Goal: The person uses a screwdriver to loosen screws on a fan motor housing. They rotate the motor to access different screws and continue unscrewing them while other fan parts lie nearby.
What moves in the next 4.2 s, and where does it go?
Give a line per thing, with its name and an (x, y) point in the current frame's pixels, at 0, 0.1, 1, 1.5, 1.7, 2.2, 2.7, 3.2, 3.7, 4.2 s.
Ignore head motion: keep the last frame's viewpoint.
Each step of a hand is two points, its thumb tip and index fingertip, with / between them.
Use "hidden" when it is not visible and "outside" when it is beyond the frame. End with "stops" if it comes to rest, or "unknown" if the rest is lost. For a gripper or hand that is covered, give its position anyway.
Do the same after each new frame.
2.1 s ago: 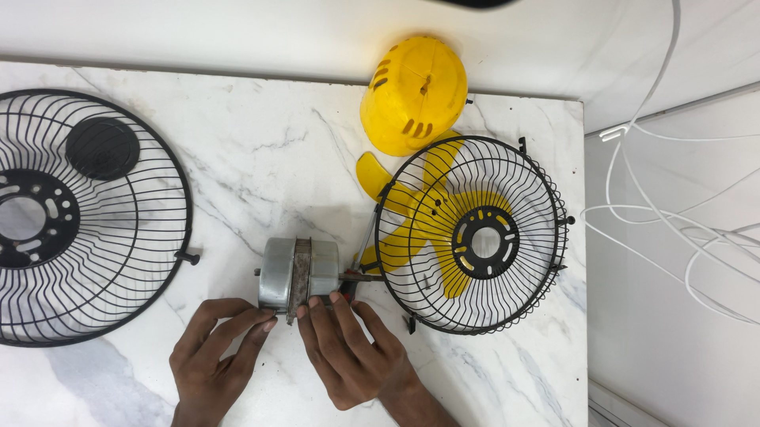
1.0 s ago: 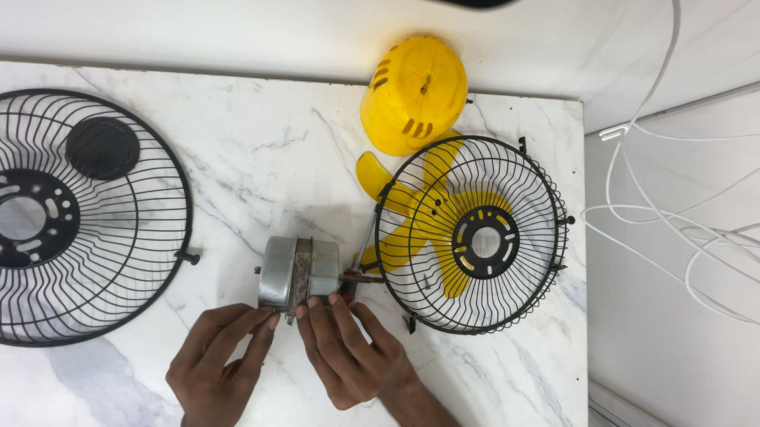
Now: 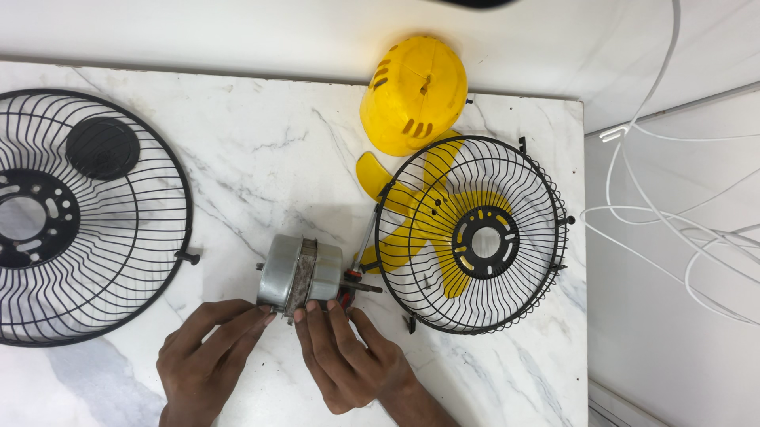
left hand: (266, 321)/(259, 308) (264, 320)/(259, 307) (261, 332)/(274, 312) (263, 326)/(271, 313) (255, 325)/(269, 307) (270, 324)/(272, 312) (269, 326)/(273, 310) (266, 329)/(272, 312) (265, 334)/(270, 318) (267, 340)/(265, 342)

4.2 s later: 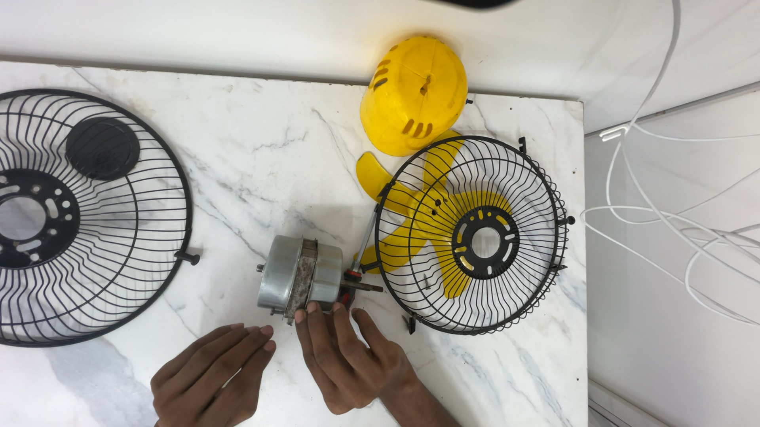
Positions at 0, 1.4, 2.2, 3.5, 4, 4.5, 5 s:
silver fan motor: (302, 274) (301, 274) (300, 273) (255, 280) (248, 282) (249, 282) (222, 261)
red and black screwdriver: (354, 274) (354, 274) (354, 274) (347, 276) (358, 263) (360, 258) (331, 298)
left hand: (268, 340)/(266, 342) (243, 348)/(251, 350) (265, 340)/(264, 323) (275, 322)/(237, 292) (269, 322)/(219, 298) (265, 324)/(219, 299) (246, 304)/(194, 283)
right hand: (303, 332)/(303, 312) (307, 335)/(305, 310) (306, 336)/(303, 310) (329, 317)/(353, 280) (354, 297)/(376, 267) (361, 296)/(380, 259) (347, 313)/(351, 286)

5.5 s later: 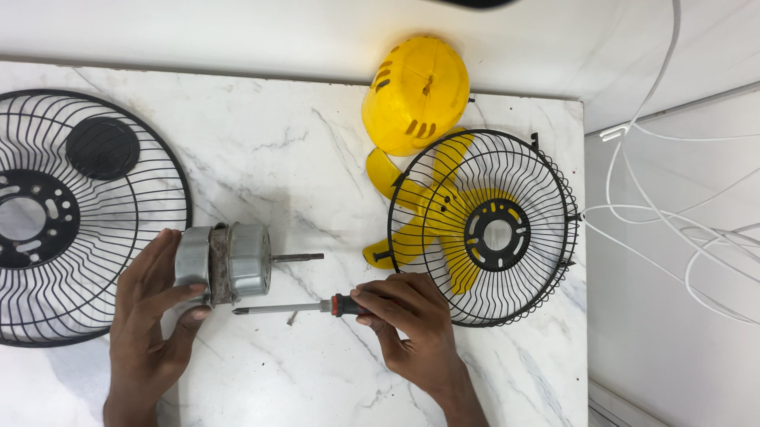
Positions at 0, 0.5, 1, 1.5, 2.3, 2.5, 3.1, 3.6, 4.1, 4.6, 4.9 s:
red and black screwdriver: (337, 305) (337, 292) (338, 292) (336, 295) (334, 295) (336, 290) (338, 296) (344, 295) (344, 293) (348, 289) (346, 296)
left hand: (211, 304)/(200, 287) (209, 301)/(201, 292) (211, 302)/(202, 292) (212, 301)/(201, 296) (212, 299)/(202, 295) (213, 300)/(203, 296) (210, 296)/(196, 284) (221, 299)/(206, 287) stops
right hand: (360, 317)/(357, 292) (362, 299)/(357, 284) (363, 299)/(358, 283) (363, 314)/(383, 280) (386, 298)/(393, 279) (381, 303)/(387, 288) (392, 299)/(395, 281) (396, 294)/(400, 273) (387, 301)/(393, 285) (393, 297)/(399, 275) (395, 296)/(401, 275)

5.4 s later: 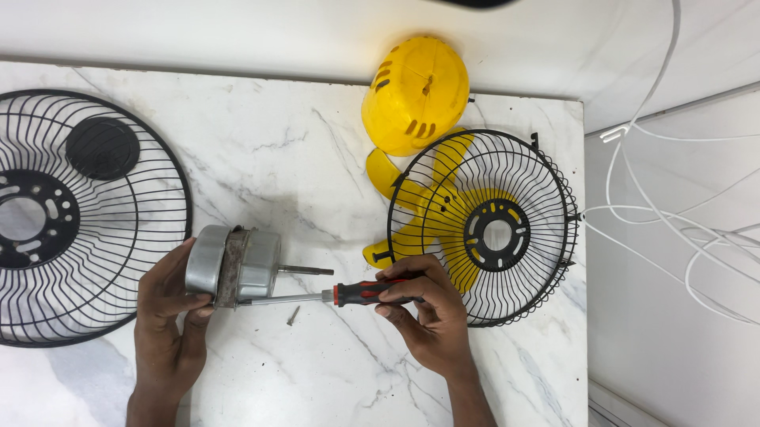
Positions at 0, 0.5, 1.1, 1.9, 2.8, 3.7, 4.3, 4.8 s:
red and black screwdriver: (337, 294) (335, 301) (352, 296) (349, 287) (348, 288) (348, 285) (347, 288) (348, 292)
left hand: (216, 300)/(198, 289) (206, 293)/(195, 286) (226, 299)/(213, 288) stops
right hand: (375, 310)/(383, 293) (372, 319)/(384, 292) (385, 313)/(404, 279) (407, 290)/(413, 266) (403, 289)/(410, 265) (395, 297)/(403, 275) (388, 297)/(399, 285) (407, 298)/(415, 275)

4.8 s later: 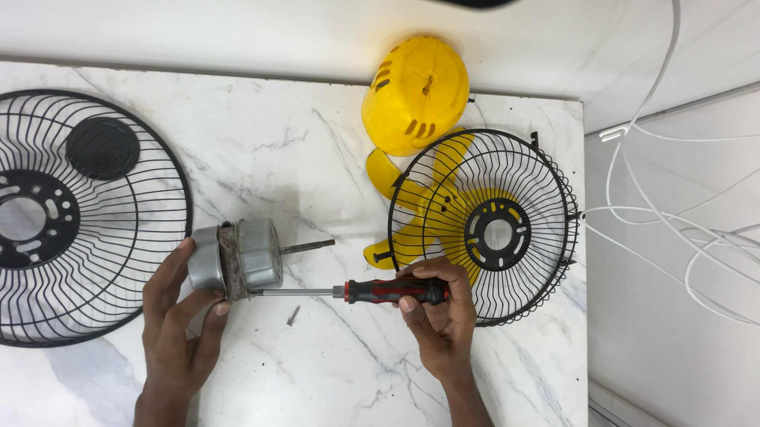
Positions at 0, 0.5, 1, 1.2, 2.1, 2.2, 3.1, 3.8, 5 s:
silver fan motor: (235, 259) (233, 259) (234, 259) (233, 258) (234, 258) (233, 258) (233, 258) (233, 259) (250, 271)
left hand: (224, 298)/(214, 290) (223, 297)/(212, 289) (222, 297)/(211, 287) (221, 297)/(210, 288) (218, 296)/(207, 284) (217, 297)/(207, 284) (220, 296)/(205, 284) (228, 297)/(215, 289) (241, 310)/(228, 308)
right hand: (408, 298)/(416, 275) (402, 305)/(411, 290) (401, 289)/(406, 268) (403, 304)/(414, 286) (396, 310)/(410, 288) (396, 303)/(409, 279) (394, 299)/(406, 273) (402, 295)/(417, 264) (411, 284)/(417, 270)

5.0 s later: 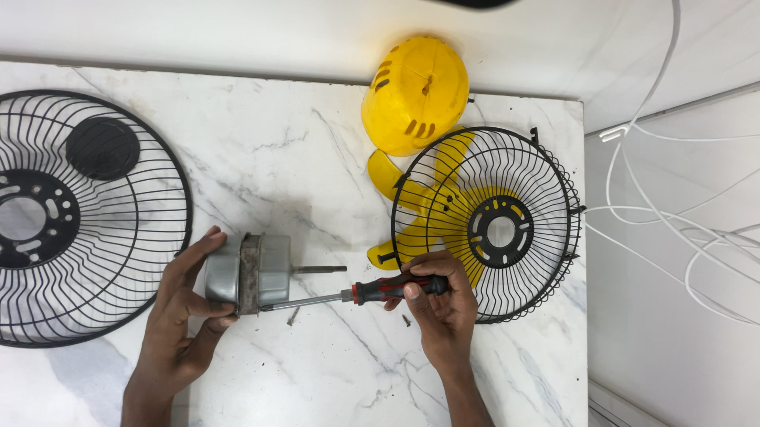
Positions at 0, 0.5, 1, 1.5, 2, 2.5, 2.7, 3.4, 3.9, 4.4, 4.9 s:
right hand: (409, 284)/(416, 270) (419, 284)/(421, 271) (424, 293)/(422, 275) (418, 289)/(422, 270) (413, 285)/(421, 259) (415, 281)/(423, 265) (413, 301)/(426, 286) (415, 282)/(433, 265) (418, 299)/(424, 280) (415, 300)/(424, 279) (417, 288)/(426, 267)

